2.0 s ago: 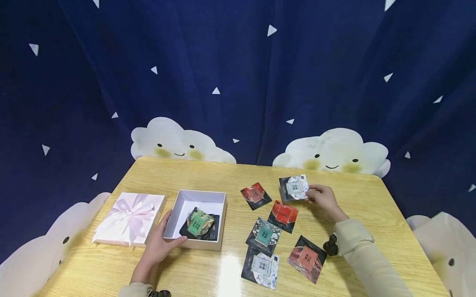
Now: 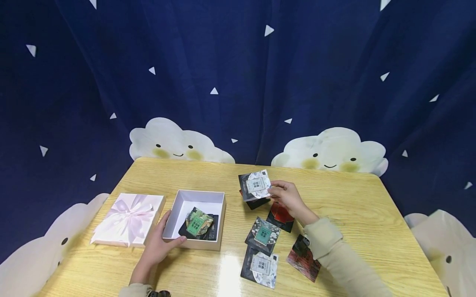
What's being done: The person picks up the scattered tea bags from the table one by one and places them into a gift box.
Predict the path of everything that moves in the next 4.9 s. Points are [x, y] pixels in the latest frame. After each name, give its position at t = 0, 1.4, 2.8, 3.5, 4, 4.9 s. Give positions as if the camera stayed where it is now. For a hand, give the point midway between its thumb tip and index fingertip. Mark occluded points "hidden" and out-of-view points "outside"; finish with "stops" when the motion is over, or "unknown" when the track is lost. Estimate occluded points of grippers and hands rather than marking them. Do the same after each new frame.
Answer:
white and black tea bag: [255, 186] [209, 204] [194, 223] stops
right hand: [270, 187] [225, 202] [228, 209] [252, 214] [270, 218] [298, 235]

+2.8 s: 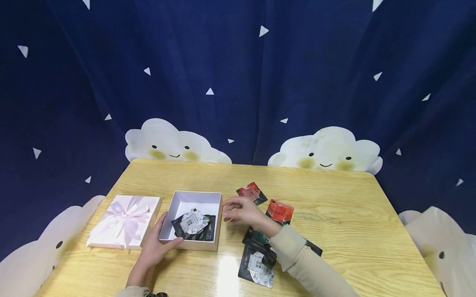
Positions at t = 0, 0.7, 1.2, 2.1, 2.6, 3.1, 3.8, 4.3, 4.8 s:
reddish-brown and black tea bag: [313, 249] [313, 249] [313, 249] [313, 249] [308, 272] [307, 266] [306, 257] [300, 251] [288, 241]
right hand: [224, 209] [249, 213] [267, 217] [295, 234] [302, 243] [299, 247] [307, 233] [304, 228] [294, 220]

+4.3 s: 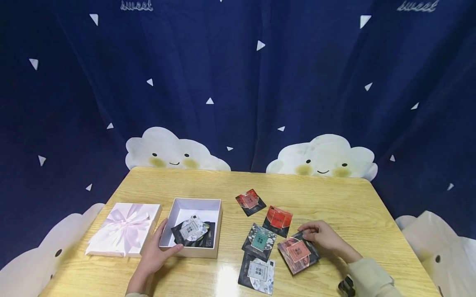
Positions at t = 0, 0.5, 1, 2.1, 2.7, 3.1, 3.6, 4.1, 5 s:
reddish-brown and black tea bag: [298, 252] [287, 243] [272, 234] [233, 213] [210, 217] [197, 222] [192, 228] stops
right hand: [302, 233] [292, 225] [279, 217] [244, 199] [223, 202] [211, 208] [215, 209] [228, 209] [254, 211]

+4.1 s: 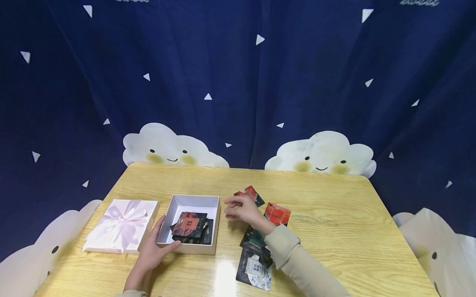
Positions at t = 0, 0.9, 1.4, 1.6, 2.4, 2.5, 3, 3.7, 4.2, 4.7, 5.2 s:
bright red and black tea bag: [277, 215] [277, 215] [277, 215] [278, 218] [277, 218] [277, 218] [281, 213] [278, 209] [268, 203] [252, 198] [237, 198]
right hand: [227, 206] [252, 208] [270, 205] [276, 207] [284, 217] [285, 217] [290, 206] [288, 201] [277, 196] [263, 190] [247, 189]

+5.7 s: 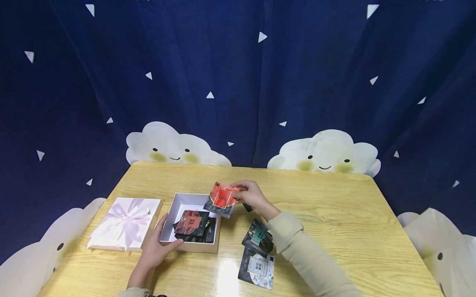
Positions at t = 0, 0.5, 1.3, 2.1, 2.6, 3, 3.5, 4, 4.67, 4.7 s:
bright red and black tea bag: [222, 200] [204, 205] [195, 218] stops
right hand: [233, 190] [214, 196] [215, 203] [244, 191] [252, 192] [256, 192] [263, 188] [264, 186] [256, 183] [255, 183]

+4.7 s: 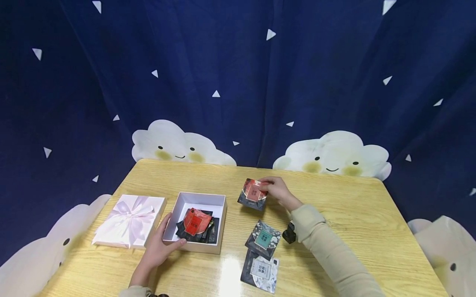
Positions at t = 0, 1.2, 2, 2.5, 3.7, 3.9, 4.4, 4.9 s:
dark red and black tea bag: [253, 194] [209, 209] [188, 228] stops
right hand: [260, 184] [219, 198] [212, 204] [227, 206] [259, 224] [262, 226] [263, 229] [266, 228]

